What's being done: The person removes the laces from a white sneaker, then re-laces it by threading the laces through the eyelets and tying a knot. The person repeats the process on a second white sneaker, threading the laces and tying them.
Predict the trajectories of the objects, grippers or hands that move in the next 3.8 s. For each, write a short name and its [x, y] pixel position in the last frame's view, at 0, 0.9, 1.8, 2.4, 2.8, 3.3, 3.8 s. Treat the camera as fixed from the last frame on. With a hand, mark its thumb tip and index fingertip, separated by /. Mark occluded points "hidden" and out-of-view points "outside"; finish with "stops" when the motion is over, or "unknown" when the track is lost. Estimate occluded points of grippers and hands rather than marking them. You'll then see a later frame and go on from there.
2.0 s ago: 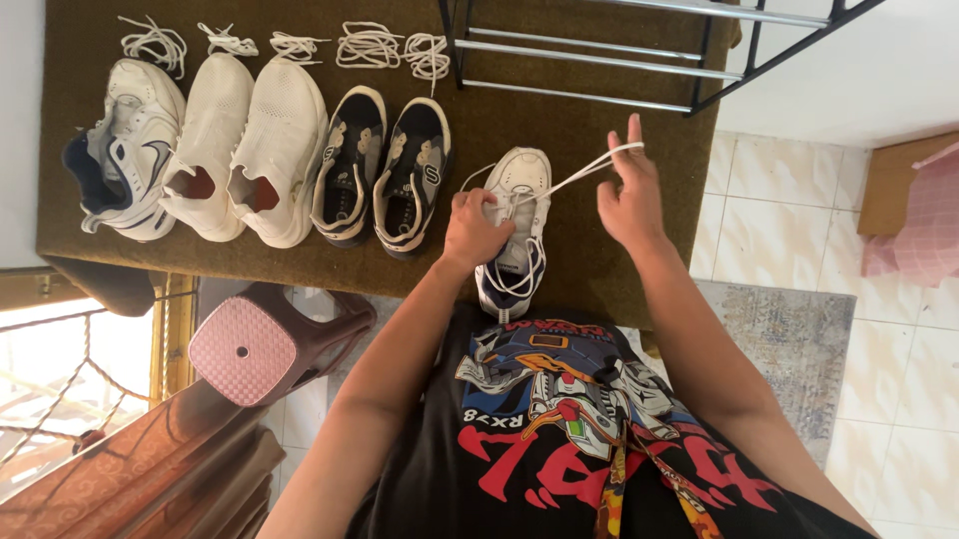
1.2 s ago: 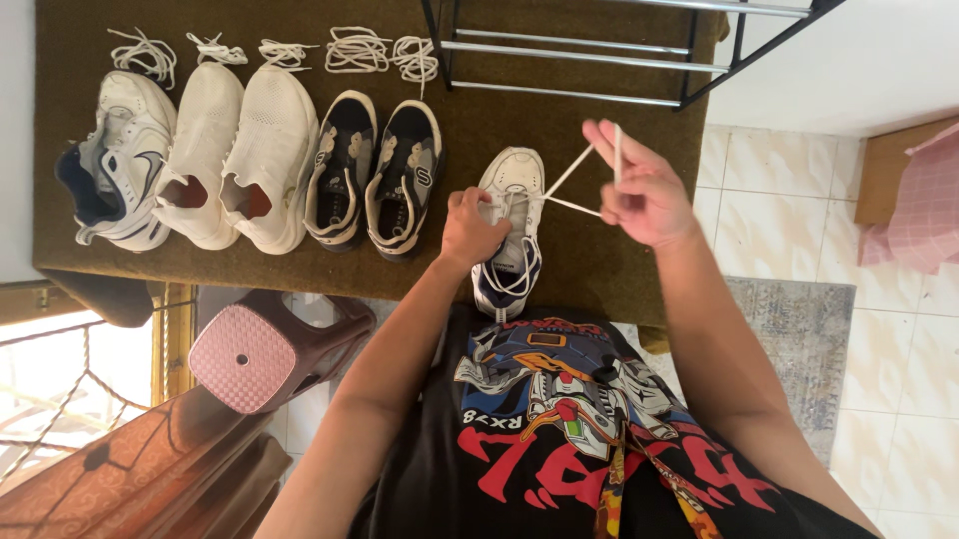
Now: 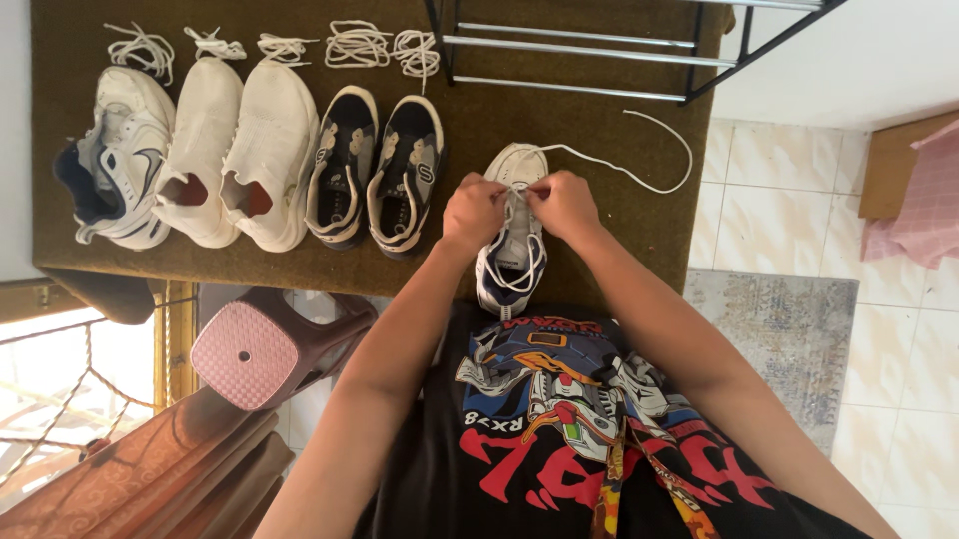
white shoelace: [527, 184] [528, 179] [637, 153] [556, 179] [550, 188] [642, 156] [622, 154]
right hand: [527, 195]/[532, 192] [533, 184]/[540, 190] [713, 109]/[707, 101] [564, 179]/[553, 179] [549, 203]/[548, 194] [719, 136]/[710, 135] [643, 128]/[630, 141]

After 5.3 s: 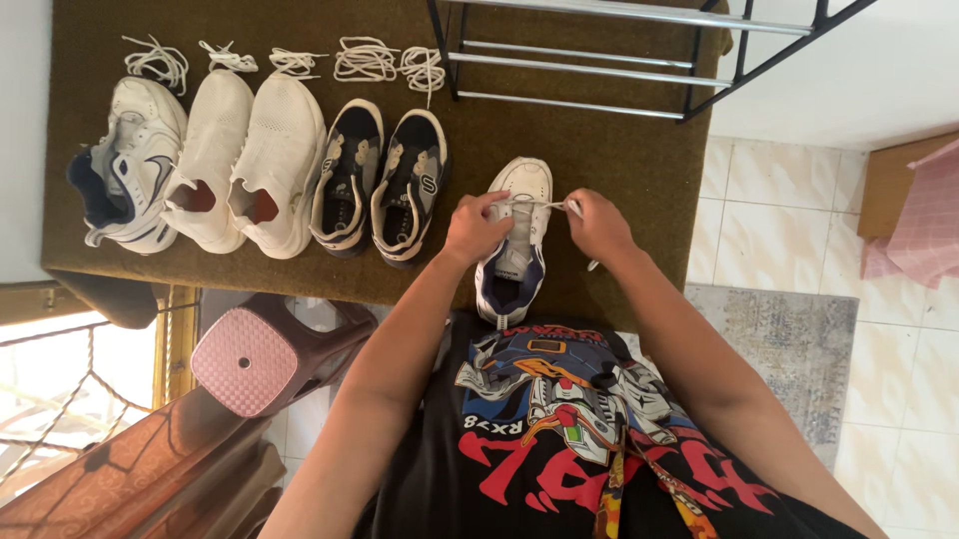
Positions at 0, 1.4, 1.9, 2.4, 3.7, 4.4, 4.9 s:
white shoelace: [572, 208] [631, 185] [600, 200] [597, 190] [619, 194] [572, 183] [595, 173]
left hand: [508, 221]/[506, 194] [520, 220]/[521, 197] [515, 190]/[511, 193] [592, 243]/[569, 138] [486, 174]/[491, 183] [437, 145]/[442, 161] [568, 195]/[573, 134]
right hand: [567, 209]/[567, 203] [629, 178]/[630, 180] [590, 195]/[592, 199] [586, 177]/[581, 185] [716, 143]/[713, 139] [590, 179]/[582, 186] [601, 150]/[600, 157]

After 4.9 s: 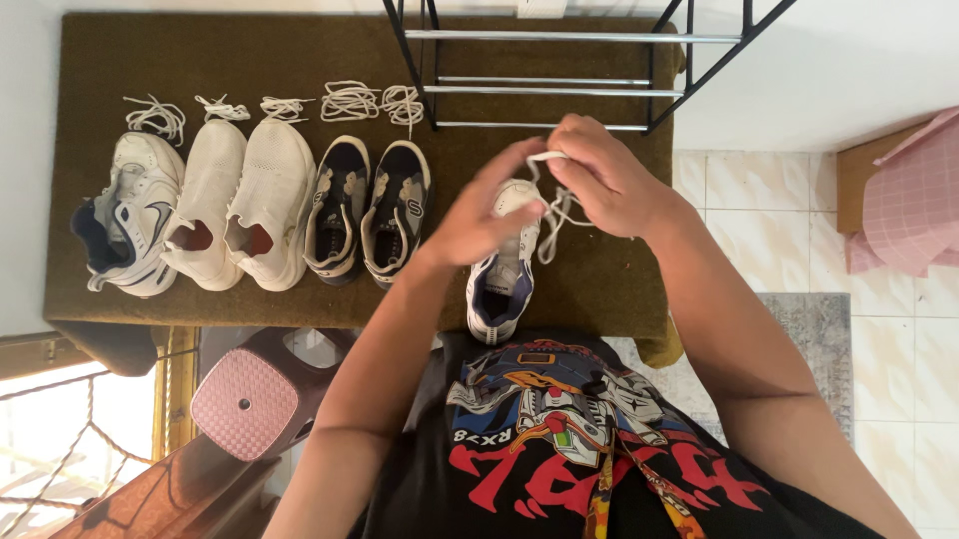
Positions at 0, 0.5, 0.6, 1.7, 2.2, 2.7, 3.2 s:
white shoelace: [554, 187] [575, 159] [575, 152] [535, 176] [556, 200] [533, 193] [468, 158]
left hand: [532, 210]/[533, 155] [530, 182]/[526, 212] [509, 175]/[512, 206] [469, 152]/[487, 177] [544, 212]/[546, 208] [544, 205]/[543, 217] [475, 166]/[493, 172]
right hand: [555, 165]/[556, 172] outside/[796, 23] outside/[858, 33] [564, 167]/[554, 193] [570, 129]/[570, 158] [539, 160]/[524, 177] [518, 242]/[513, 258]

